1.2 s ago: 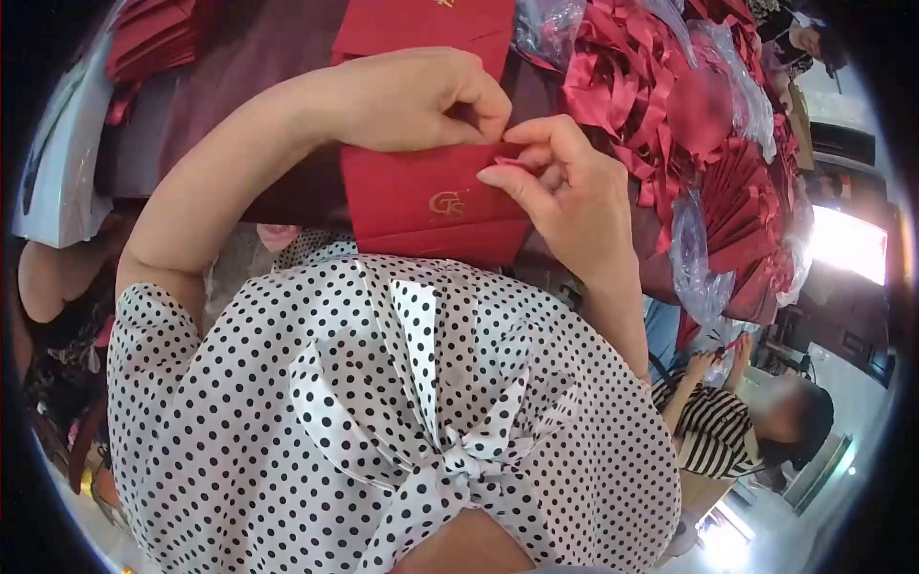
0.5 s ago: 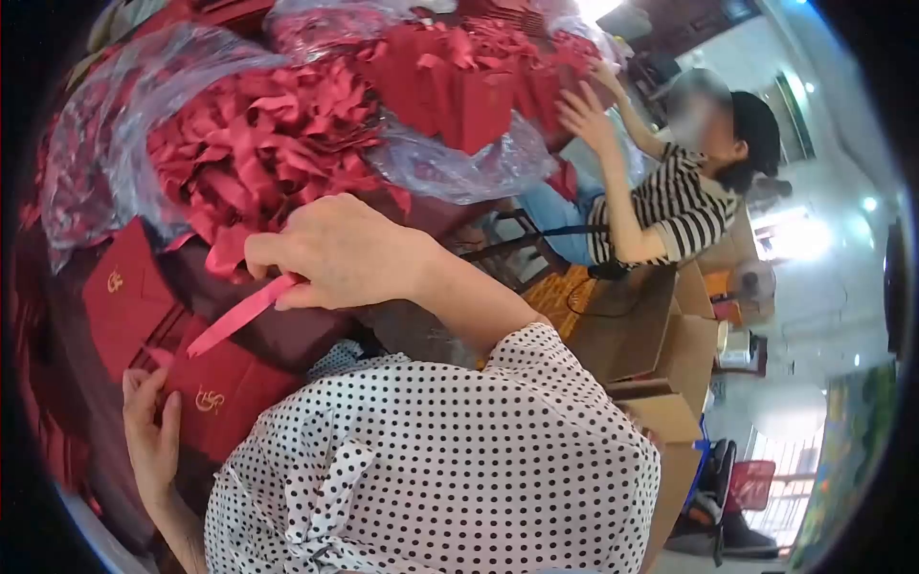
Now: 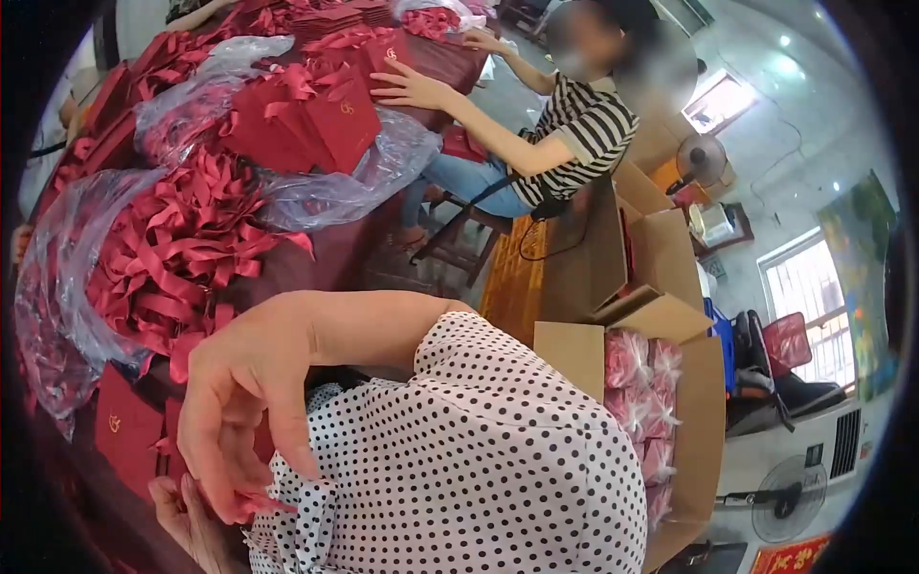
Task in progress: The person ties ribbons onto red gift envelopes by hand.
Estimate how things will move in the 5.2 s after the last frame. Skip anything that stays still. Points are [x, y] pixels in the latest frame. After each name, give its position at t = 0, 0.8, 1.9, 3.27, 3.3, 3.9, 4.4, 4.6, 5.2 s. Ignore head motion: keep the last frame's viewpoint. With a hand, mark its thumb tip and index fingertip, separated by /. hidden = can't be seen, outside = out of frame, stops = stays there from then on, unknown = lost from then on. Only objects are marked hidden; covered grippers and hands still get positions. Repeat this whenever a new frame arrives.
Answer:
red gift envelope with gold logo: [175, 435] [229, 442] [211, 480] [227, 516] [226, 514] [181, 477] [206, 475] [172, 455] [207, 443]
red satin ribbon: [258, 504] hidden [187, 458] [211, 493] [211, 491] [163, 506] hidden hidden hidden
red satin ribbon: hidden hidden hidden hidden hidden hidden hidden [190, 360] [230, 327]
left hand: [175, 469]/[176, 480] [180, 488]/[175, 472] [180, 460]/[184, 466] [199, 480]/[199, 481] [203, 479]/[202, 480] [132, 522]/[131, 506] [146, 440]/[129, 426] [132, 448]/[130, 455] [169, 429]/[174, 424]
right hand: [317, 480]/[268, 492] [201, 497]/[190, 488] [197, 458]/[193, 456] [259, 523]/[233, 505] [259, 523]/[235, 504] [242, 511]/[215, 480] [121, 381]/[132, 416] [152, 342]/[158, 349] [227, 313]/[219, 304]

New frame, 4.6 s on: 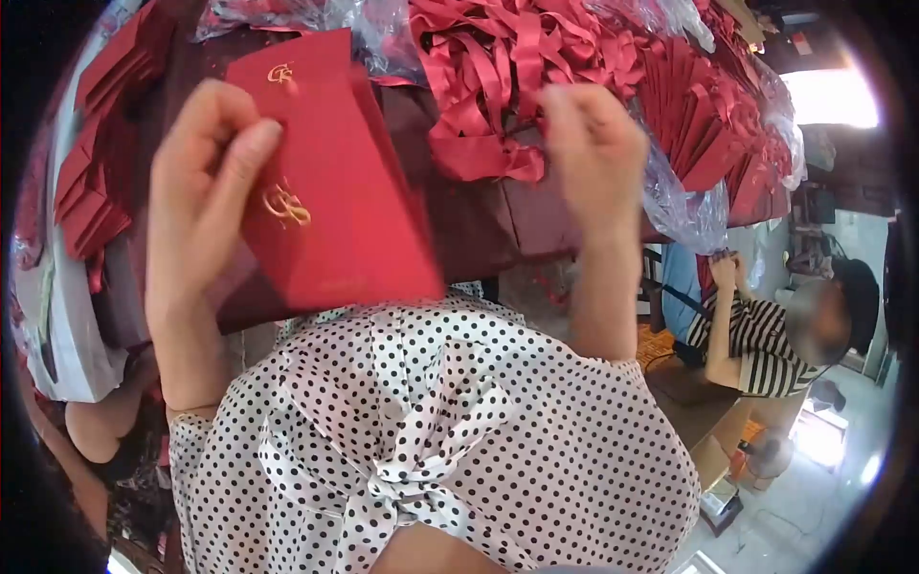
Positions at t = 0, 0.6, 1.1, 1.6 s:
red gift envelope with gold logo: [337, 204] [371, 226] [352, 235] [368, 225]
red satin ribbon: [485, 158] [496, 163] [501, 145] [548, 139]
left hand: [292, 142]/[276, 145] [346, 169]/[354, 170] [348, 193]/[350, 174] [339, 176]/[341, 173]
right hand: [467, 93]/[457, 105] [513, 154]/[514, 139] [564, 124]/[565, 117] [559, 118]/[557, 103]

